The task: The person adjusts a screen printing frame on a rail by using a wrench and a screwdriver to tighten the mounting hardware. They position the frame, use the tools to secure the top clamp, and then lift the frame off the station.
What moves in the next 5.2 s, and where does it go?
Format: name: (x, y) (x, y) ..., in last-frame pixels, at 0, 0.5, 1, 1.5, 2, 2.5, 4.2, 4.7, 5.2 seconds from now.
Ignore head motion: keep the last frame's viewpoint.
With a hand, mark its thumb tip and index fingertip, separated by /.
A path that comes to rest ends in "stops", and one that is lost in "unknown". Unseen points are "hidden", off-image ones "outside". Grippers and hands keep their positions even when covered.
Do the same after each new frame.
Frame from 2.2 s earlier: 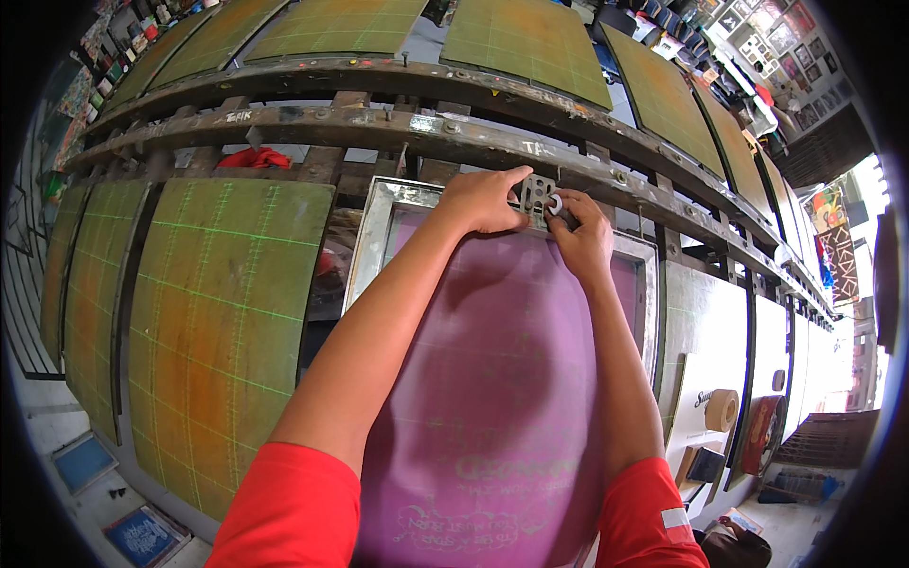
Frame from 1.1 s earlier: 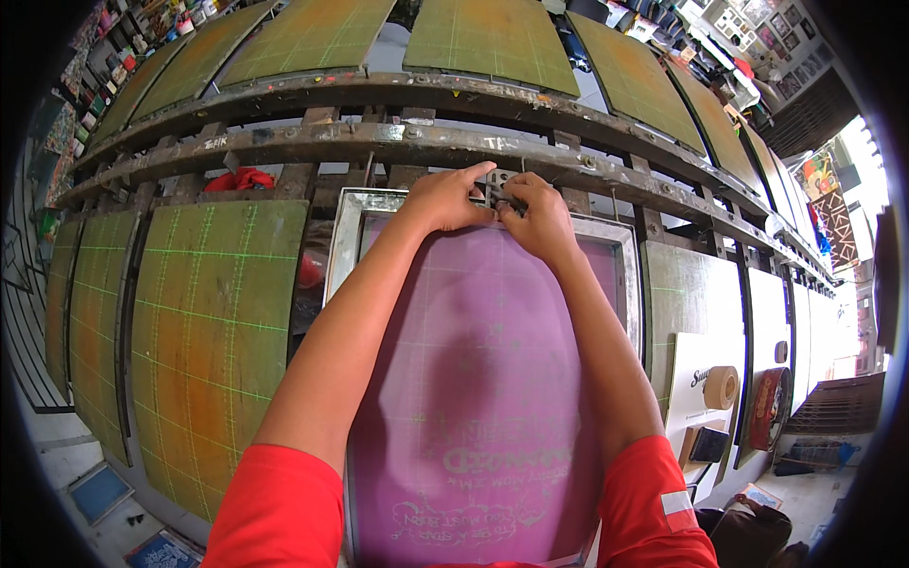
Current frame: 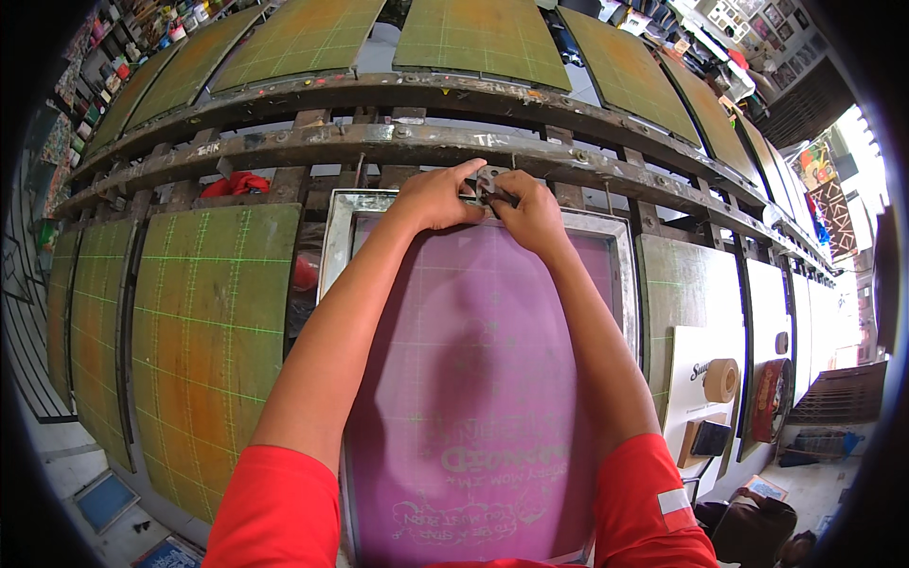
metal wrench: (497, 196) (495, 197) (496, 195) (494, 196) (492, 195) (492, 194) (490, 200) (570, 168) (483, 197)
right hand: (483, 200)/(490, 185) (491, 203)/(490, 190) (487, 198)/(492, 184) (488, 199)/(492, 189) (485, 201)/(492, 189) (488, 201)/(492, 189) (492, 209)/(488, 188) (533, 171)/(533, 164) (495, 204)/(483, 192)

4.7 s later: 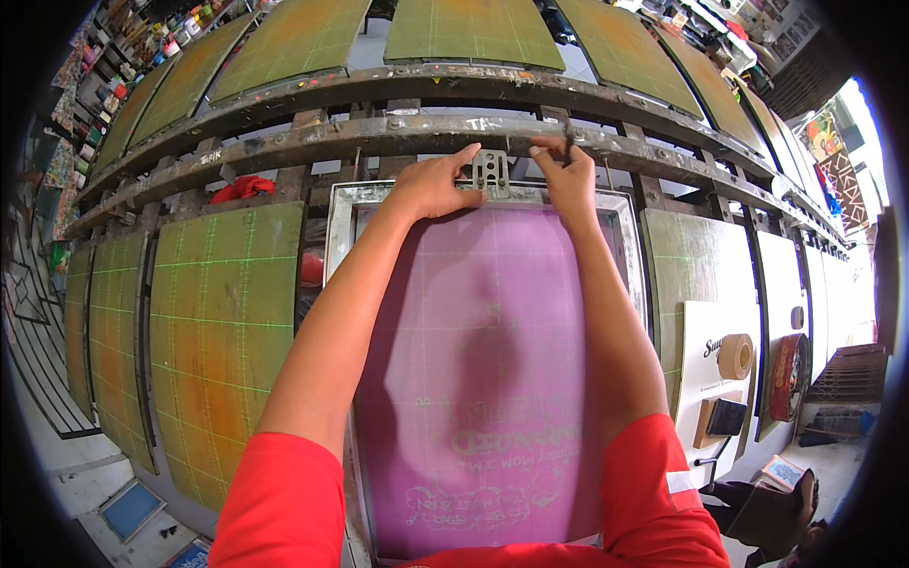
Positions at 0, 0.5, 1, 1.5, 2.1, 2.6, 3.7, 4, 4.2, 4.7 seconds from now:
metal wrench: (567, 146) (483, 181) (517, 171) (546, 159) (565, 166) (536, 165) (534, 198) (521, 211) (527, 203) (524, 186)
right hand: (529, 152)/(530, 145) (494, 187)/(482, 176) (516, 180)/(518, 161) (550, 179)/(544, 167) (568, 156)/(568, 152) (543, 153)/(540, 149) (545, 207)/(560, 212) (531, 237)/(541, 236) (542, 229)/(547, 223) (552, 190)/(548, 183)

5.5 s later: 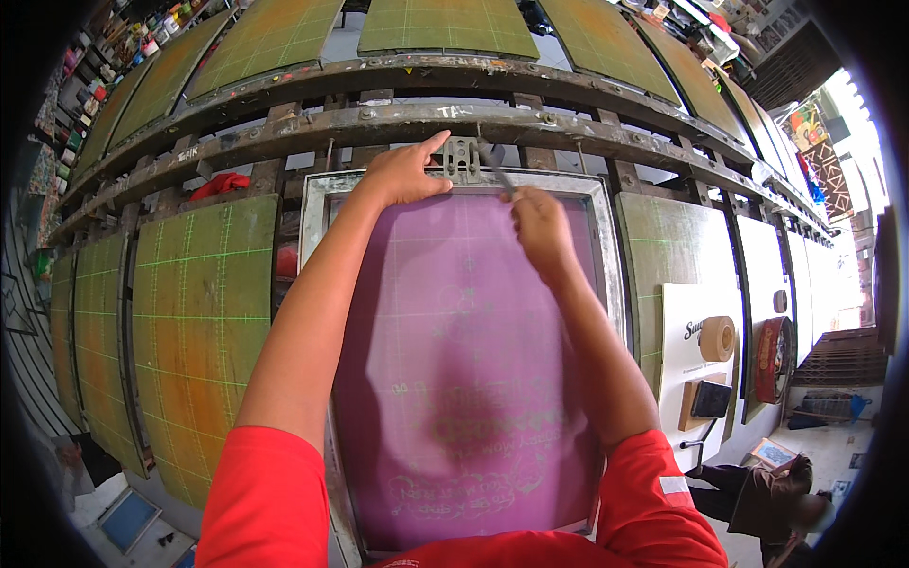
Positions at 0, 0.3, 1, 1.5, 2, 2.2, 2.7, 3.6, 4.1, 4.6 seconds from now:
metal wrench: (501, 176) (497, 171) (490, 169) (481, 187) (502, 177) (505, 166) (490, 166) (477, 192) (471, 185) (505, 175)
right hand: (511, 197)/(504, 203) (521, 170)/(520, 181) (508, 163)/(513, 176) (502, 205)/(497, 209) (531, 170)/(520, 169) (528, 156)/(515, 154) (514, 163)/(503, 159) (475, 226)/(494, 211) (483, 207)/(483, 185) (524, 186)/(511, 171)

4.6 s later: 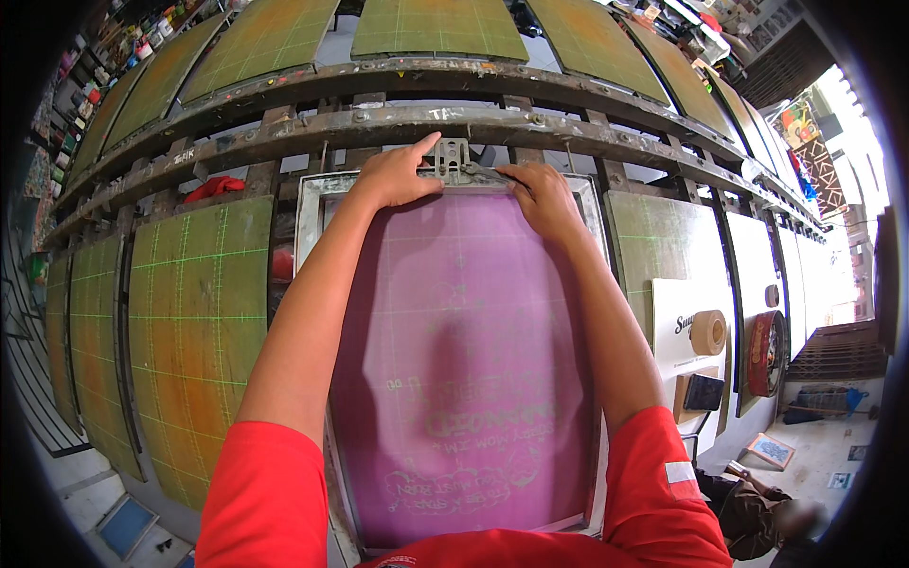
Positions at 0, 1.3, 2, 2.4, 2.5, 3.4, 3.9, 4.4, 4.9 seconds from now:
metal wrench: (497, 175) (496, 174) (486, 184) (477, 186) (477, 185) (489, 185) stops
right hand: (515, 186)/(503, 171) (517, 184)/(507, 170) (492, 215)/(501, 184) (468, 240)/(490, 194) (466, 236)/(491, 192) (504, 208)/(506, 191) (519, 189)/(512, 173) (516, 181)/(506, 167) (502, 208)/(516, 177)

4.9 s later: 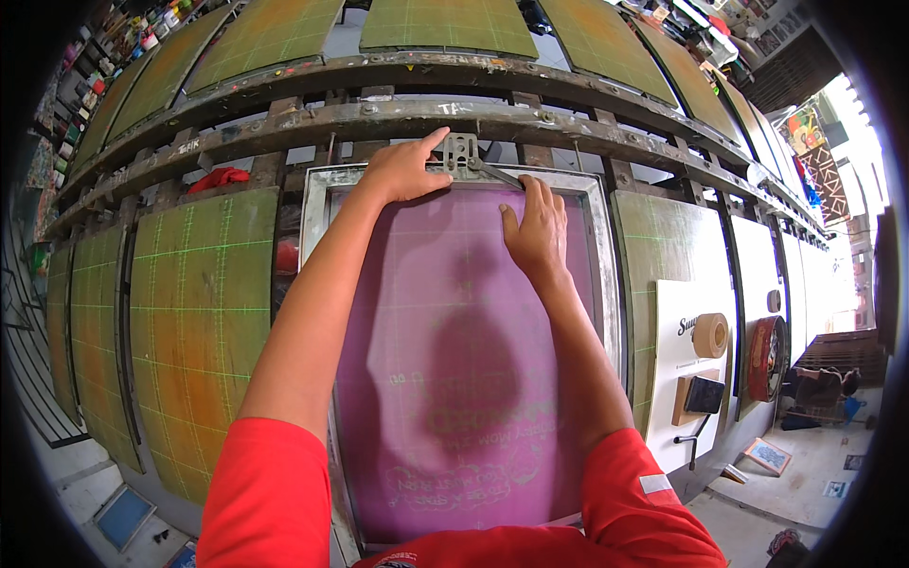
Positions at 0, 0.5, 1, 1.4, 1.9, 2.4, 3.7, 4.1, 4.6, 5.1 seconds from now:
metal wrench: (501, 176) (502, 171) (471, 192) (465, 184) (476, 178) (651, 396) (660, 438) stops
left hand: (446, 183)/(446, 127) (446, 182)/(446, 126) (433, 159)/(441, 128) (430, 155)/(444, 129) (398, 148)/(388, 101) (331, 532)/(304, 506) (339, 504)/(337, 492) (338, 493)/(341, 482) stops
right hand: (511, 203)/(526, 173) (520, 183)/(516, 169) (479, 207)/(483, 189) (461, 225)/(476, 197) (479, 207)/(485, 195) (645, 417)/(654, 400) (598, 464)/(607, 448) (595, 459)/(601, 441) stops

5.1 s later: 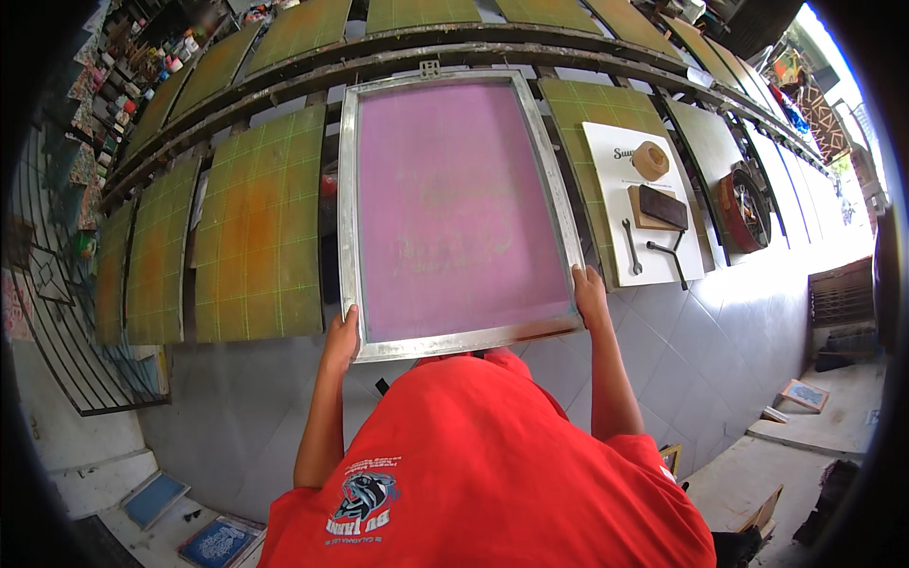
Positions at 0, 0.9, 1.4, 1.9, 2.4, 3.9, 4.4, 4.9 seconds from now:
screen printing frame with pink mesh: (454, 203) (452, 198) (420, 171) (294, 180) (50, 230) (344, 202) (340, 205) (305, 197)
left hand: (351, 305)/(358, 313) (352, 299)/(357, 312) (319, 328)/(321, 326) (241, 334)/(243, 333) (193, 350)/(228, 368) (221, 260)/(237, 276) (227, 246)/(238, 262) (219, 242)/(220, 230)
right hand: (577, 266)/(582, 266) (572, 259)/(578, 263) (569, 268)/(566, 272) (465, 293)/(459, 256) (282, 127)/(304, 100) (472, 284)/(453, 288) (445, 282)/(439, 285) (419, 333)/(438, 320)

